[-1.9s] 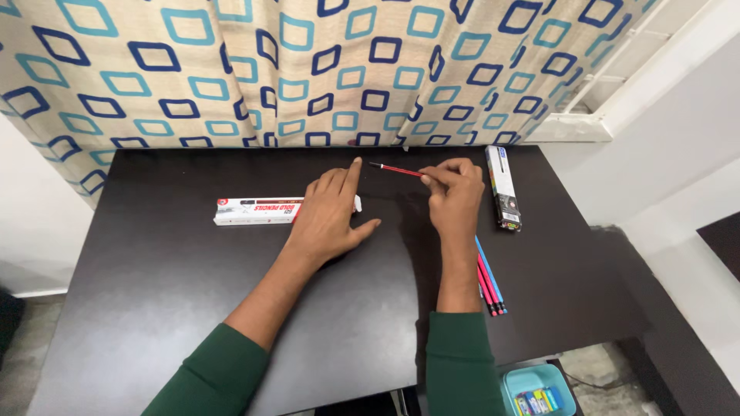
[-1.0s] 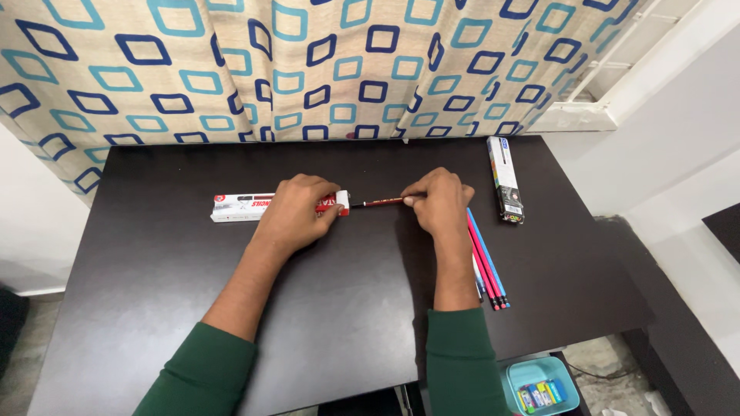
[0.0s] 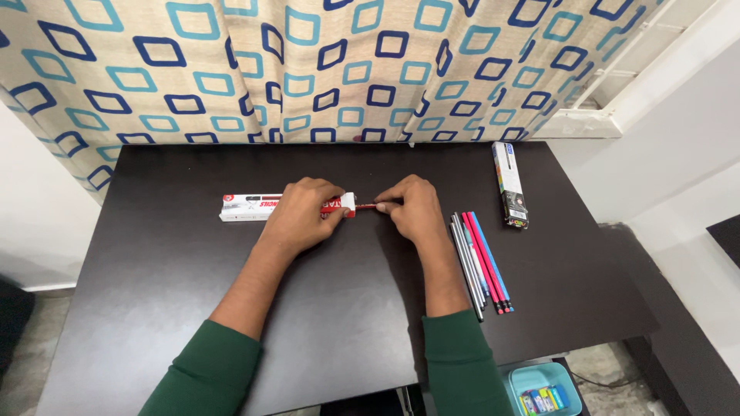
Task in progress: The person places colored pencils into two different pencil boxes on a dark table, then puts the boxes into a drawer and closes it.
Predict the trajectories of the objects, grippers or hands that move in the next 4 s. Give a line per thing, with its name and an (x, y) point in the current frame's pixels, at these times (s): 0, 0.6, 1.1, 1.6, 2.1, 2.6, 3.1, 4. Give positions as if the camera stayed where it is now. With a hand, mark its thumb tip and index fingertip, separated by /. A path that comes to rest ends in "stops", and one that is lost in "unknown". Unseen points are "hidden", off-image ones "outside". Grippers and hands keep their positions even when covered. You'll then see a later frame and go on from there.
red and white Nataraj pencil box: (274, 207) (294, 208) (297, 207) (297, 209) (293, 205) stops
left hand: (342, 211)/(342, 194) (261, 186)/(232, 173) (236, 179)/(236, 172) (258, 186)/(246, 175) (298, 218)/(267, 187) (293, 218)/(272, 194) stops
right hand: (379, 206)/(378, 194) (372, 203)/(371, 194) (372, 192)/(357, 181) (367, 190)/(366, 181) (357, 194)/(361, 191) stops

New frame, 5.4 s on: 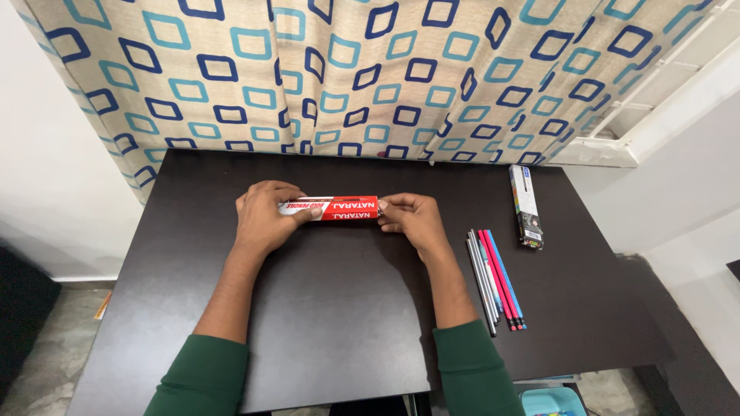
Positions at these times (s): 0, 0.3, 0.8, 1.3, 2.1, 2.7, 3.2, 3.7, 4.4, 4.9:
red and white Nataraj pencil box: (321, 208) (310, 274) (311, 270) (312, 220) (321, 216) (325, 216) (323, 222) stops
left hand: (317, 209)/(301, 203) (306, 200)/(291, 205) (295, 207)/(285, 202) (268, 206)/(263, 185) (277, 208)/(266, 186) (279, 200)/(260, 193) (294, 198)/(275, 180) (379, 237)/(381, 211) (381, 240)/(381, 197) (285, 218)/(262, 202)
right hand: (383, 203)/(381, 203) (377, 211)/(373, 197) (343, 333)/(343, 265) (362, 247)/(353, 221) (380, 233)/(372, 205) (387, 209)/(387, 217) (397, 217)/(397, 209) (389, 239)/(392, 219) (398, 236)/(384, 216) (376, 240)/(377, 211)

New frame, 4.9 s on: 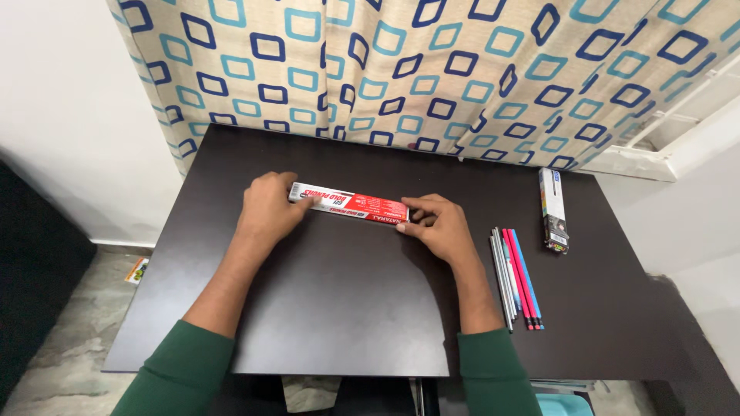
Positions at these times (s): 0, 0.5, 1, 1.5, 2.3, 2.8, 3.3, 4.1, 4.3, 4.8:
red and white Nataraj pencil box: (348, 205) (355, 190) (359, 206) (356, 210) (353, 249) (356, 232) (351, 221) (380, 222) (410, 233) (537, 302)
left hand: (314, 199)/(294, 181) (307, 187)/(298, 166) (313, 183)/(303, 184) (322, 214)/(304, 183) (370, 215)/(374, 176) (336, 265)/(345, 226) (317, 232)/(302, 204) (341, 229)/(332, 198) (369, 237)/(360, 206) (485, 307)/(474, 273)
right hand: (400, 229)/(403, 200) (411, 202)/(417, 184) (414, 197)/(415, 197) (403, 225)/(416, 195) (377, 253)/(373, 245) (388, 230)/(377, 194) (396, 237)/(398, 212) (425, 240)/(428, 218) (456, 254)/(459, 229) (586, 330)/(591, 298)

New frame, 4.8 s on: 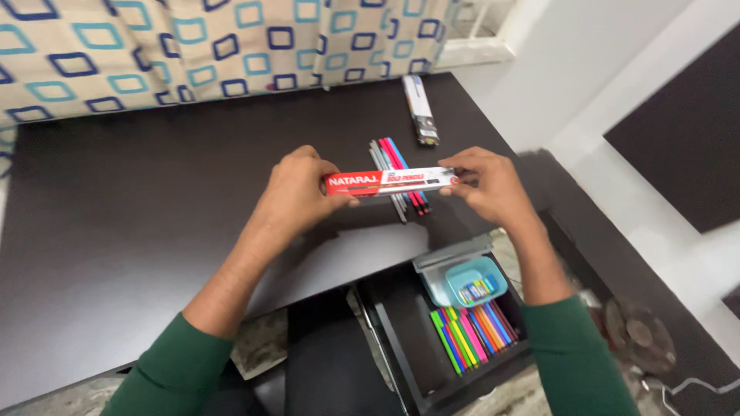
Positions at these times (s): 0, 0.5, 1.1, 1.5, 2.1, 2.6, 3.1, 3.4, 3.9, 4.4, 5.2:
red and white Nataraj pencil box: (392, 181) (487, 261) (460, 337) (431, 336) (406, 347) (402, 349) (402, 351) (403, 351) (403, 357) (401, 358) (397, 316)
left hand: (354, 203)/(338, 178) (447, 290)/(428, 267) (412, 320)/(414, 308) (407, 301)/(408, 295) (393, 330)/(395, 309) (391, 317)/(397, 305) (386, 324)/(394, 313) (390, 330)/(395, 317) (391, 338)/(394, 328) (385, 337)/(397, 316) (428, 328)/(432, 317)
right hand: (444, 191)/(441, 164) (534, 269)/(529, 239) (494, 380)/(503, 360) (440, 382)/(460, 359) (414, 388)/(428, 378) (417, 388)/(427, 379) (418, 393)/(427, 383) (417, 392)/(430, 380) (418, 398)/(429, 390) (417, 405)/(428, 396) (438, 371)/(451, 371)

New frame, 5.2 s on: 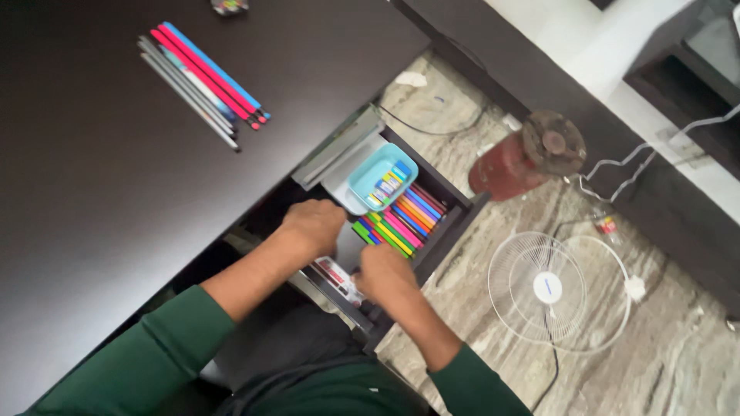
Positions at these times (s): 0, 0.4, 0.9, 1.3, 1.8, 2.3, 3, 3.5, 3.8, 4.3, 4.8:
white and black DOMS neon pencil box: (229, 6) (229, 6) (229, 6) outside outside outside outside outside outside outside outside
left hand: (331, 242)/(334, 228) (322, 172)/(327, 164) (131, 45)/(130, 41) (73, 20)/(66, 3) outside outside outside outside outside outside outside
right hand: (356, 278)/(370, 271) (342, 171)/(356, 173) (221, 57)/(233, 55) outside outside outside outside outside outside outside outside

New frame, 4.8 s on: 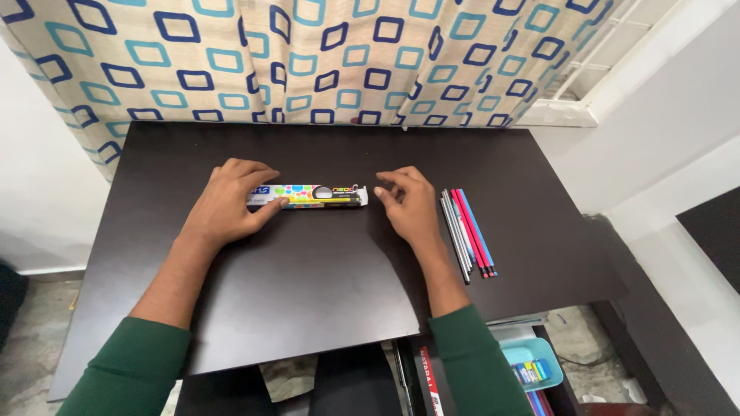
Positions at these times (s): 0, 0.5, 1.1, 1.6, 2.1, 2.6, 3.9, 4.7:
white and black DOMS neon pencil box: (299, 196) (293, 195) (297, 194) (297, 194) (297, 194) (297, 194) (277, 185) (262, 201)
blue pencil: (478, 231) (478, 231) (473, 225) (480, 222) (429, 175) (353, 181) (380, 178) (373, 191)
left hand: (283, 201)/(274, 175) (338, 209)/(344, 187) (455, 262)/(465, 240) (476, 256)/(472, 231) (410, 194)/(411, 189) (342, 182)/(342, 181) (315, 191)/(319, 165) (332, 211)/(325, 181)
right hand: (377, 191)/(377, 175) (482, 215)/(488, 208) (476, 229)/(489, 237) (483, 223)/(486, 230) (426, 175)/(423, 181) (375, 181)/(364, 178) (390, 181)/(382, 177) (382, 189)/(380, 187)

